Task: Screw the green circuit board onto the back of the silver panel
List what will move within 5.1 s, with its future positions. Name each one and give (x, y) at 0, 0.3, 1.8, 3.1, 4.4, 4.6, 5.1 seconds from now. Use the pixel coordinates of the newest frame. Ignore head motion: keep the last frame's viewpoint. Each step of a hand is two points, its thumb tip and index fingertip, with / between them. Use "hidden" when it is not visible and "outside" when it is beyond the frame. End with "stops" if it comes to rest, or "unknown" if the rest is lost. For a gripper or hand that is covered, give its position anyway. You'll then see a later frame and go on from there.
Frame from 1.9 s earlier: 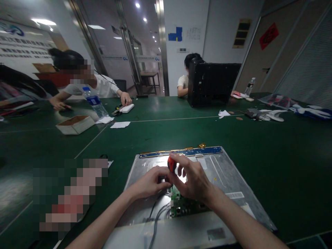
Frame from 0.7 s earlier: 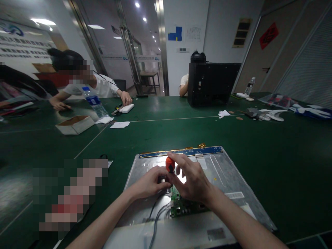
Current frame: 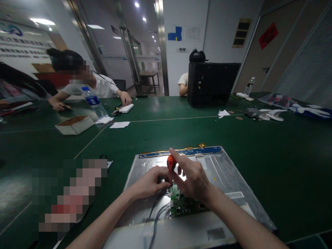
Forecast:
right hand: (171, 173)/(170, 150) (173, 173)/(171, 153) (175, 172)/(171, 154) (174, 174)/(169, 157) (165, 166)/(173, 167) (167, 163)/(172, 164) (166, 170)/(171, 167)

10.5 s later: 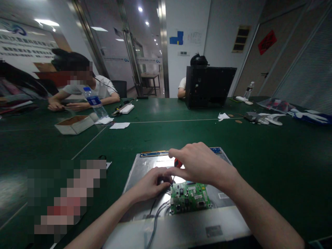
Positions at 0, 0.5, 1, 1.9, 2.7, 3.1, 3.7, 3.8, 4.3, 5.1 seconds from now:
right hand: (166, 170)/(174, 163) (167, 169)/(174, 164) (167, 169)/(174, 164) (168, 171)/(173, 163) (166, 175)/(170, 166) (167, 174)/(170, 166) (168, 171)/(172, 167) (172, 169)/(172, 166) (172, 173)/(171, 167) (173, 166)/(172, 165)

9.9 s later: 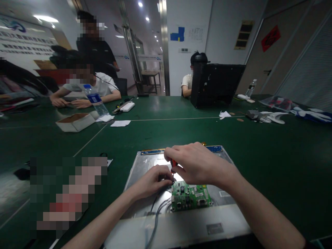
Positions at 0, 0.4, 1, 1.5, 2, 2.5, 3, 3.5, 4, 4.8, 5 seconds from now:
red-handled screwdriver: (174, 164) (175, 164) (177, 160) (184, 152) (183, 152) (187, 151) (193, 148) (192, 151) (193, 159) (187, 175) (187, 175)
left hand: (173, 183)/(174, 184) (173, 183)/(174, 184) (172, 183)/(174, 184) (169, 172)/(172, 173) (169, 173)/(170, 177) (167, 173)/(168, 176) (167, 172)/(171, 172) (165, 171)/(168, 174) (171, 184)/(171, 187) (177, 214)/(176, 216) (176, 215)/(177, 216)
right hand: (175, 169)/(169, 163) (176, 168)/(171, 162) (175, 164)/(175, 161) (183, 156)/(182, 151) (182, 156)/(182, 152) (186, 155)/(186, 150) (191, 152)/(191, 146) (191, 156)/(191, 151) (193, 165)/(190, 160) (187, 178)/(186, 176) (188, 180)/(186, 177)

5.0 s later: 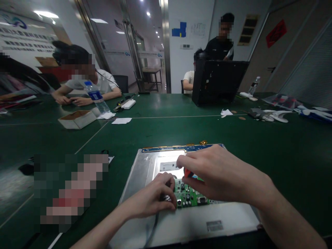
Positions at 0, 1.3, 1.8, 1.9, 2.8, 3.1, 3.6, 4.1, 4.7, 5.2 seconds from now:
red-handled screwdriver: (188, 174) (178, 193) (177, 192) (178, 192) (178, 194) stops
left hand: (176, 212)/(177, 213) (173, 207)/(175, 203) (173, 208)/(176, 201) (173, 209)/(177, 202) (173, 207)/(177, 204) (173, 207)/(176, 205) (176, 207)/(176, 205) (174, 206)/(176, 203) stops
right hand: (188, 178)/(186, 175) (178, 198)/(172, 192) (176, 199)/(170, 191) (176, 199)/(170, 191) (177, 200)/(173, 193) (177, 198)/(173, 192) (175, 206)/(171, 192) (176, 199)/(172, 190) (178, 199)/(172, 191) (180, 201)/(172, 192)

